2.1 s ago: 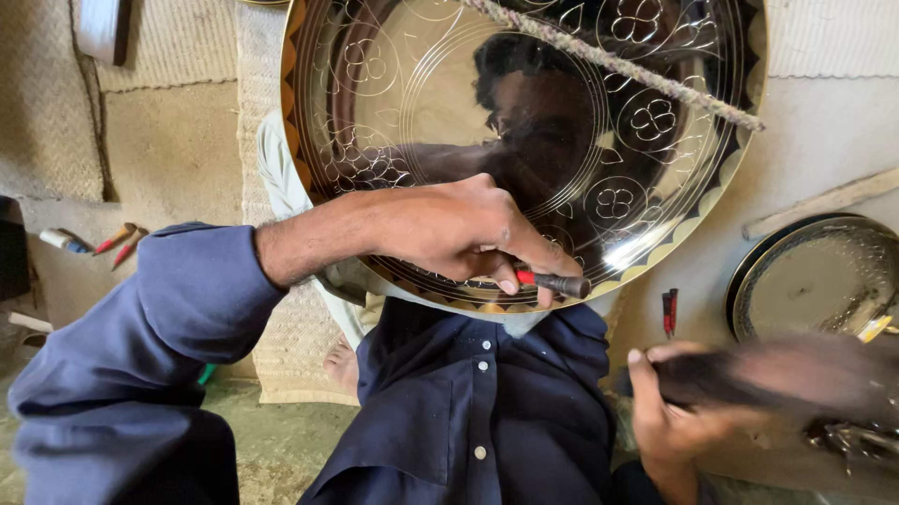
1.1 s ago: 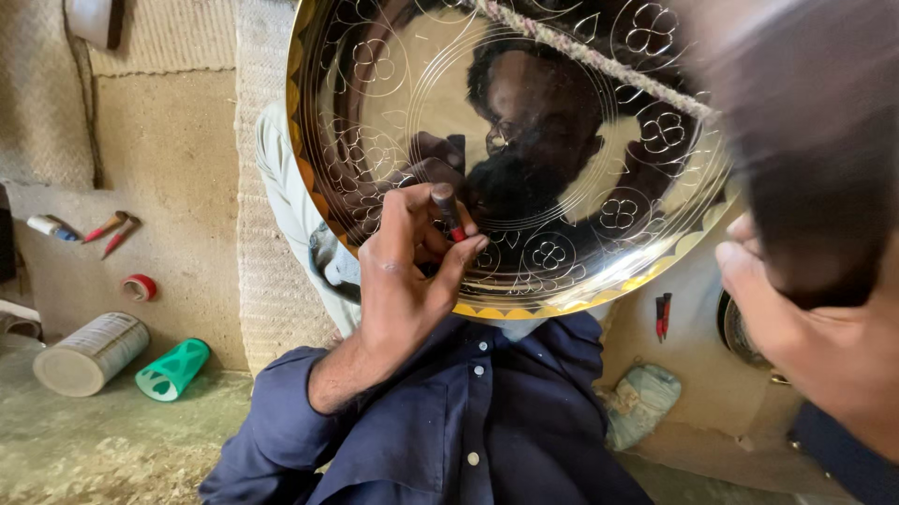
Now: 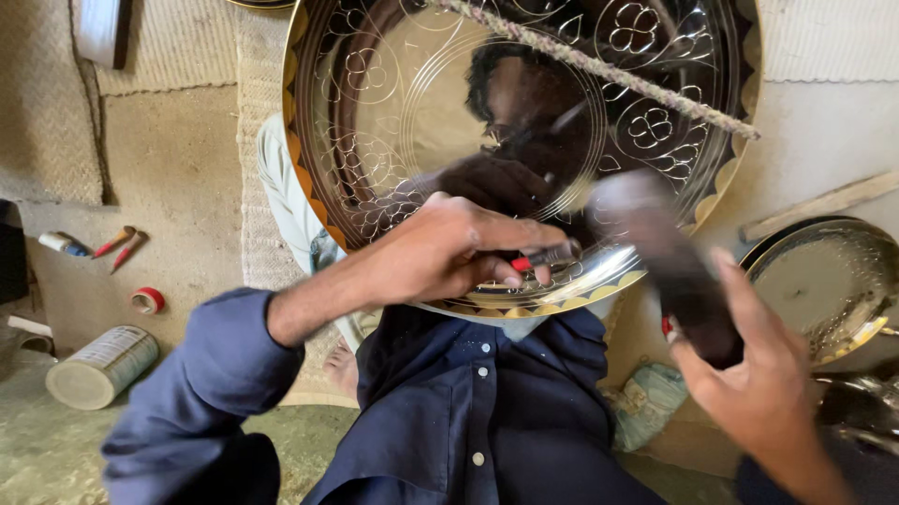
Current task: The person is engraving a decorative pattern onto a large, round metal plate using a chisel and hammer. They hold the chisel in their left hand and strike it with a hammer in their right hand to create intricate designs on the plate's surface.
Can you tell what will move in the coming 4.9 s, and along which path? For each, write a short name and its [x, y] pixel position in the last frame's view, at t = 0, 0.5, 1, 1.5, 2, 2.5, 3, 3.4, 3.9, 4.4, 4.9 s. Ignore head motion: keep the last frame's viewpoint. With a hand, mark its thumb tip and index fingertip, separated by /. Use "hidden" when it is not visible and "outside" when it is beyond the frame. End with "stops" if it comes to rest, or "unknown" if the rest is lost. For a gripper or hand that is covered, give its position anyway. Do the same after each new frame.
small metal chisel with red band: [541, 258] [561, 274] [553, 300] [548, 261] [474, 222] [455, 222] [500, 220] [532, 236] [565, 253] [564, 305] [564, 278]
dark wooden mallet: [671, 267] [676, 319] [646, 346] [695, 277] [614, 225] [667, 135] [687, 160] [673, 211] [714, 323] [782, 449] [722, 332]
left hand: [522, 279]/[569, 238] [534, 284]/[595, 261] [504, 280]/[592, 299] [496, 263]/[571, 239] [482, 243]/[480, 191] [482, 241]/[450, 199] [505, 246]/[502, 190] [512, 255]/[553, 213] [536, 264]/[597, 234] [531, 301]/[602, 313] [501, 271]/[592, 263]
right hand: [670, 333]/[708, 249] [635, 355]/[716, 322] [642, 358]/[676, 346] [662, 340]/[702, 284] [708, 284]/[676, 199] [715, 248]/[681, 165] [738, 261]/[765, 130] [714, 317]/[703, 219] [661, 352]/[749, 331] [681, 382]/[825, 429] [659, 345]/[761, 336]

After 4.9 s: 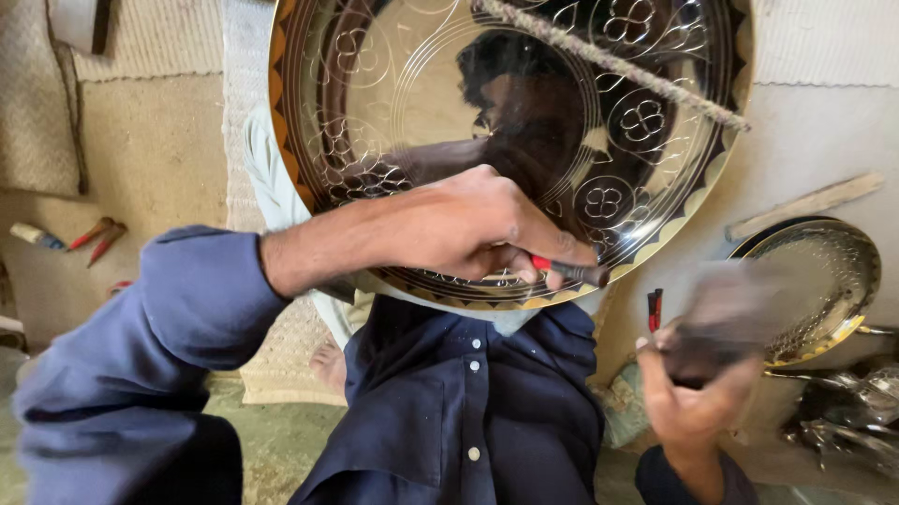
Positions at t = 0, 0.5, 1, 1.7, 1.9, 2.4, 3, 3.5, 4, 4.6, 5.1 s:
small metal chisel with red band: [566, 269] [548, 225] [521, 207] [488, 204] [482, 198] [505, 195] [567, 250] [564, 295] [569, 298] [564, 303] [568, 266]
dark wooden mallet: [716, 325] [695, 241] [783, 202] [622, 191] [662, 139] [653, 194] [788, 378] [691, 357] [660, 345] [692, 404] [704, 320]
left hand: [501, 263]/[594, 254] [499, 237]/[563, 200] [495, 231]/[530, 171] [496, 231]/[492, 183] [502, 223]/[484, 179] [507, 220]/[517, 179] [532, 250]/[606, 233] [533, 289]/[602, 300] [537, 287]/[610, 306] [531, 298]/[605, 321] [498, 242]/[584, 253]
right hand: [654, 339]/[755, 329] [687, 300]/[710, 234] [709, 282]/[761, 251] [729, 262]/[672, 157] [751, 224]/[731, 143] [723, 258]/[724, 182] [675, 346]/[806, 367] [626, 343]/[682, 346] [617, 339]/[700, 360] [640, 336]/[665, 345] [657, 332]/[717, 311]

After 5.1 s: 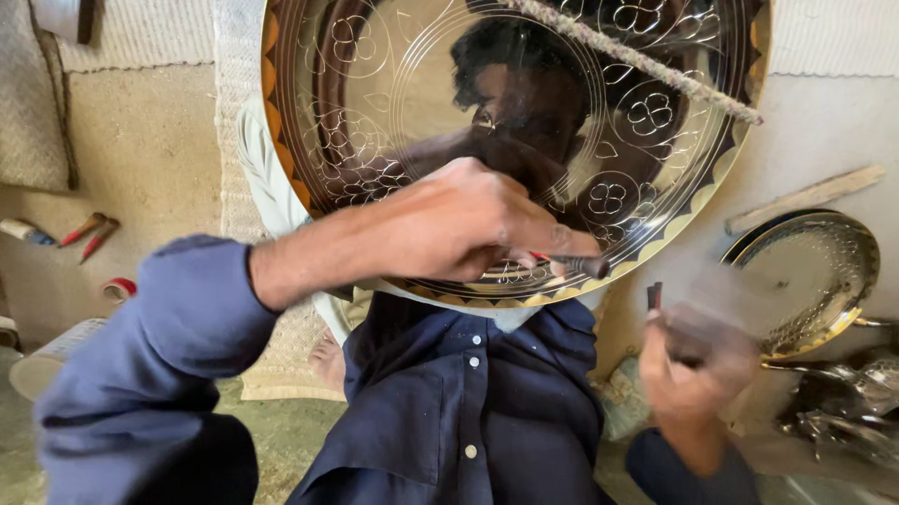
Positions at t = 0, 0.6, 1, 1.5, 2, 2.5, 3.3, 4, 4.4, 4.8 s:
small metal chisel with red band: [569, 261] [482, 192] [471, 189] [516, 173] [557, 224] [557, 273] [517, 192] [560, 225] [483, 196] [487, 196]
dark wooden mallet: [705, 316] [651, 139] [596, 157] [746, 233] [800, 353] [656, 313] [665, 205] [678, 254] [751, 346] [775, 239]
left hand: [498, 236]/[585, 248] [485, 207]/[484, 163] [490, 204]/[466, 158] [509, 204]/[523, 146] [525, 234]/[585, 206] [503, 258]/[594, 268] [498, 209]/[523, 166] [520, 235]/[587, 204] [500, 222]/[496, 171] [502, 224]/[484, 166]
right hand: [658, 327]/[720, 306] [719, 245]/[729, 139] [737, 234]/[650, 133] [738, 274]/[810, 239] [722, 316]/[835, 308] [642, 322]/[698, 307] [691, 277]/[718, 201] [673, 292]/[745, 253] [632, 287]/[717, 285] [656, 272]/[759, 237]

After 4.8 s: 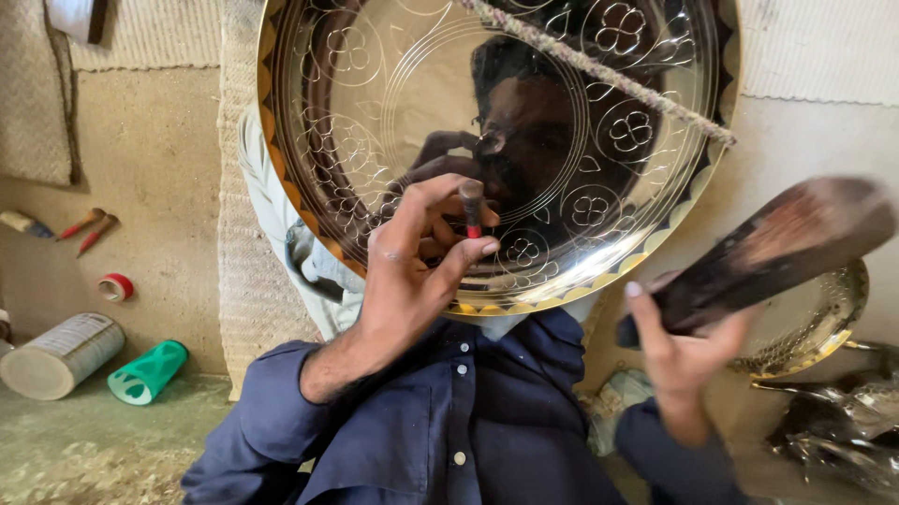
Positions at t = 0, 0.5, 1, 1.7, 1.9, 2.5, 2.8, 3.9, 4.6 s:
small metal chisel with red band: [472, 212] [456, 210] [498, 215] [555, 275] [550, 292] [558, 285] [552, 308] [457, 197] [491, 203]
dark wooden mallet: [759, 260] [864, 137] [627, 184] [717, 288] [751, 350] [680, 327] [783, 416] [649, 235] [622, 168]
left hand: [487, 239]/[469, 182] [483, 232]/[446, 187] [496, 243]/[500, 186] [497, 275]/[582, 253] [496, 287]/[578, 272] [515, 282]/[585, 279] [503, 293]/[584, 304] [477, 222]/[450, 179] [490, 228]/[490, 182]
right hand: [642, 288]/[743, 256] [728, 275]/[718, 233] [709, 272]/[666, 160] [651, 343]/[707, 300] [644, 352]/[748, 348] [632, 350]/[711, 333] [658, 359]/[723, 366] [697, 289]/[713, 231] [726, 256]/[673, 139]

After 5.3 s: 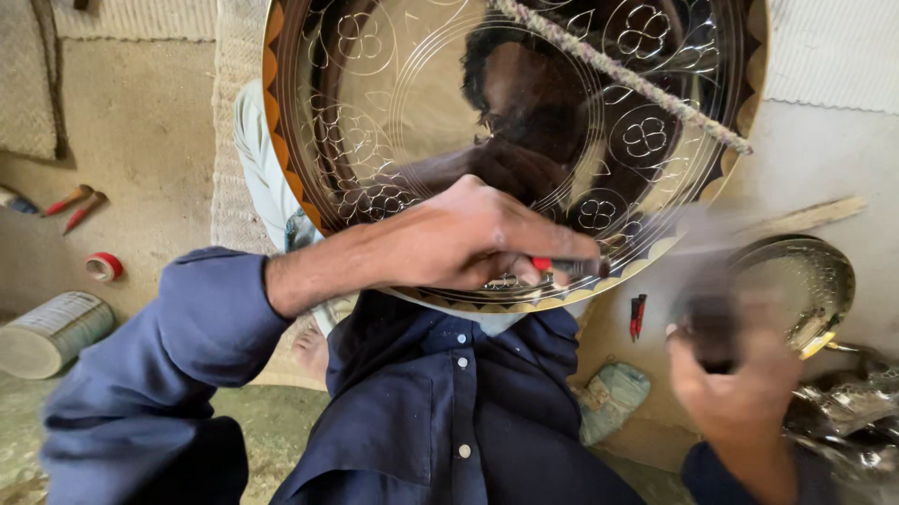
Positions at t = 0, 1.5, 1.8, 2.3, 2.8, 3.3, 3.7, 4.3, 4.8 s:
small metal chisel with red band: [565, 265] [570, 263] [546, 230] [494, 195] [548, 217] [570, 253] [568, 294] [561, 242] [516, 209]
dark wooden mallet: [714, 295] [794, 356] [664, 244] [670, 181] [663, 223] [700, 276] [781, 418] [724, 277] [648, 190]
left hand: [510, 259]/[601, 246] [499, 253]/[599, 241] [509, 235]/[569, 203] [500, 220]/[494, 174] [526, 230]/[564, 192] [515, 243]/[606, 238] [533, 285]/[605, 302] [493, 248]/[577, 217] [490, 224]/[525, 175]
right hand: [673, 333]/[757, 278] [686, 325]/[729, 321] [688, 301]/[708, 244] [746, 266]/[746, 191] [705, 293]/[728, 204] [662, 324]/[739, 280] [673, 346]/[728, 360] [673, 312]/[745, 268] [699, 271]/[729, 159]

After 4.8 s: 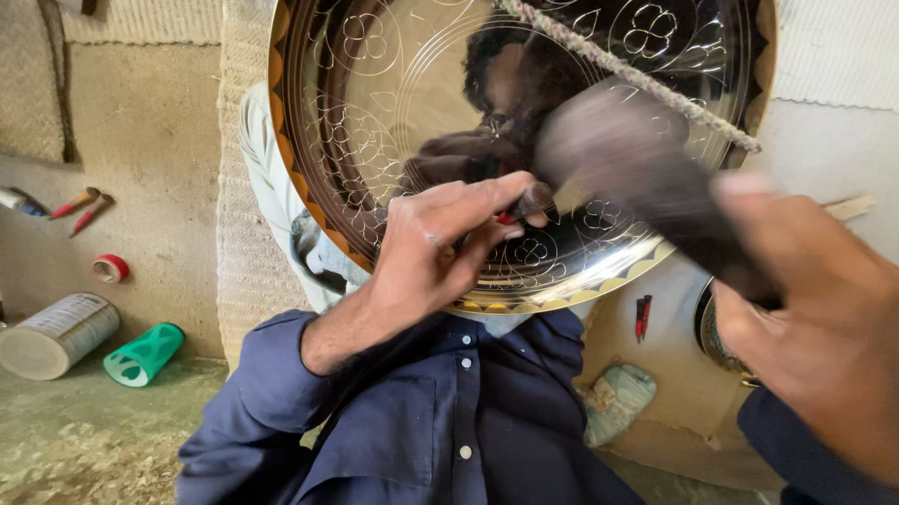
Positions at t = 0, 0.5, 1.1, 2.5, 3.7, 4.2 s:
small metal chisel with red band: [521, 208] [495, 169] [602, 188] [601, 242] [581, 195] [530, 185]
dark wooden mallet: [656, 189] [772, 246] [771, 278] [690, 273] [796, 176] [663, 171]
left hand: [494, 223]/[531, 173] [504, 192]/[511, 146] [568, 213]/[628, 159] [531, 222]/[645, 226] [537, 210]/[584, 168] [523, 201]/[530, 138]
right hand: [707, 272]/[740, 157] [673, 269]/[739, 240] [643, 304]/[721, 279] [671, 318]/[775, 303] [723, 267]/[775, 198] [761, 240]/[765, 178]

